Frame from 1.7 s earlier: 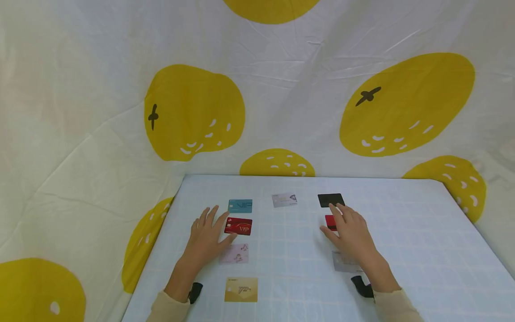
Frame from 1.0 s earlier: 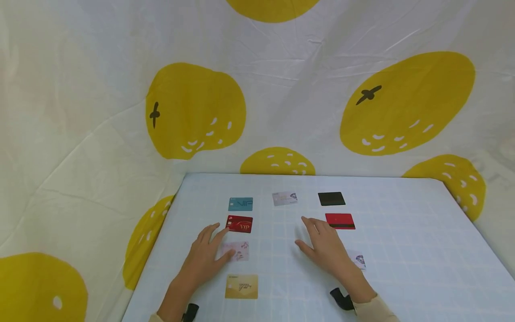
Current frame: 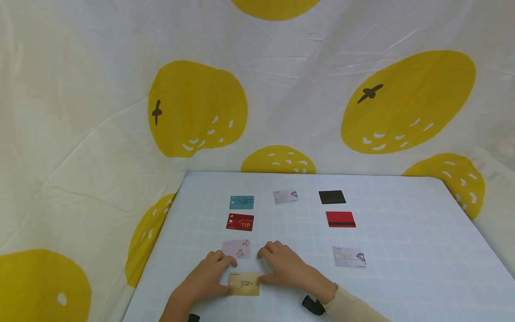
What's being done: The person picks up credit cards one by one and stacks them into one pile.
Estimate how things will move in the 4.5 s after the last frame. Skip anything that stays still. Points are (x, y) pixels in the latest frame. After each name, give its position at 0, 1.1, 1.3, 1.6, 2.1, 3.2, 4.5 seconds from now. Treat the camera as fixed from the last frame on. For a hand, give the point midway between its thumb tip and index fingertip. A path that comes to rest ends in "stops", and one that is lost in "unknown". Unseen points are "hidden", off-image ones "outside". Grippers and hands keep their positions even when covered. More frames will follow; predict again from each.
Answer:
gold card: (244, 284) (243, 284) (244, 280) (246, 275) (267, 248) (291, 226) (290, 225)
left hand: (234, 284) (233, 284) (232, 278) (234, 271) (256, 243) (281, 221) (272, 221)
right hand: (256, 273) (251, 284) (253, 277) (256, 270) (279, 243) (302, 221) (296, 219)

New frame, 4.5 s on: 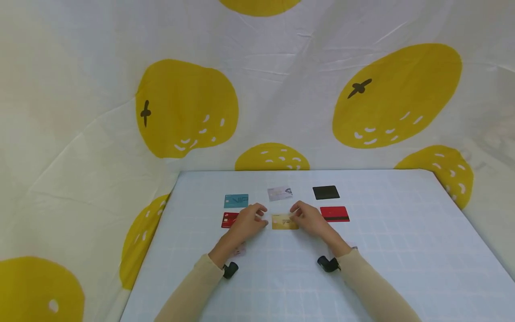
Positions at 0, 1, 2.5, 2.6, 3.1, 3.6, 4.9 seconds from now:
pink floral card: (231, 247) (231, 247) (231, 247) (231, 247) (231, 247) (231, 246) (281, 219)
left hand: (266, 219) (220, 239) (221, 251) (221, 251) (221, 249) (221, 246) (271, 218)
right hand: (290, 216) (252, 230) (241, 249) (241, 249) (240, 246) (242, 241) (292, 214)

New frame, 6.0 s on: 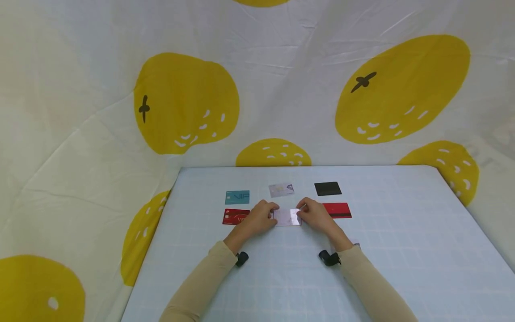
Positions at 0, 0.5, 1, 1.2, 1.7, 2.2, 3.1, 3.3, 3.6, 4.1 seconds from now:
left hand: (278, 217) (278, 216) (272, 216) (264, 214) (236, 212) (225, 213) stops
right hand: (298, 212) (298, 212) (294, 209) (287, 208) (265, 208) (247, 212) (245, 218) (245, 217) (246, 216) (247, 213)

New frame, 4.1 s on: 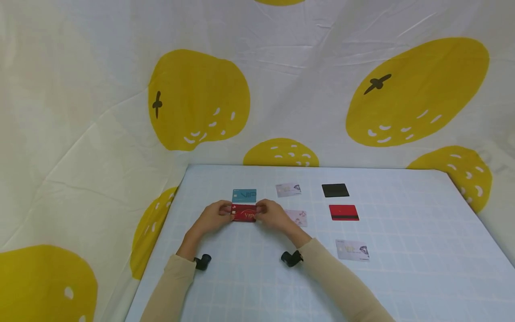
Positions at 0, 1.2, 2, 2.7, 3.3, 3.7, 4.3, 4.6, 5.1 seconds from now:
dark red VIP card: (244, 213) (287, 212) (295, 217) stops
left hand: (231, 211) (273, 212) (280, 216) (281, 217) (280, 216) (264, 208) (238, 201) (232, 198) (233, 195)
right hand: (254, 212) (296, 209) (304, 214) (304, 215) (305, 213) (294, 206) (270, 197) (261, 195) (254, 195)

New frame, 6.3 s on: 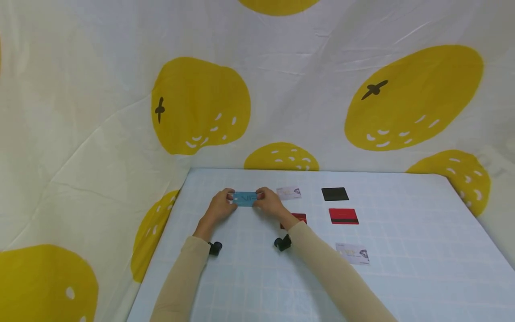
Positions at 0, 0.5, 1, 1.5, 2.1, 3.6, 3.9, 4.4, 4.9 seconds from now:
blue VIP card: (245, 199) (252, 199) (266, 203) (286, 209) (294, 218) stops
left hand: (233, 199) (240, 198) (254, 203) (273, 210) (282, 217) (275, 212) (274, 201) (277, 194) (276, 195)
right hand: (254, 199) (262, 198) (277, 202) (298, 209) (306, 216) (307, 209) (304, 196) (298, 189) (298, 191)

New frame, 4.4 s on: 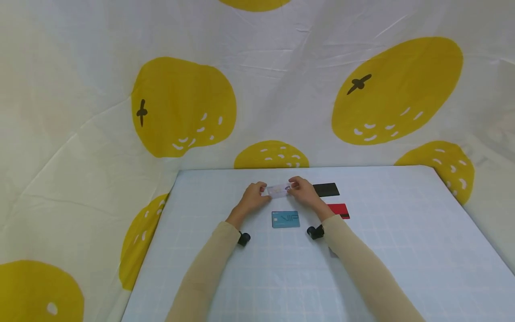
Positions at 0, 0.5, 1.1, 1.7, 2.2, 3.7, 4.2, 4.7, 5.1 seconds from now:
white card with purple design: (279, 191) (279, 190) (279, 190) (280, 190) (281, 194) (285, 217) stops
left hand: (268, 192) (267, 193) (268, 193) (268, 191) (269, 193) (273, 218) (274, 219) (274, 217) (281, 208)
right hand: (289, 186) (288, 189) (289, 188) (289, 187) (293, 188) (297, 213) (296, 215) (298, 214) (307, 206)

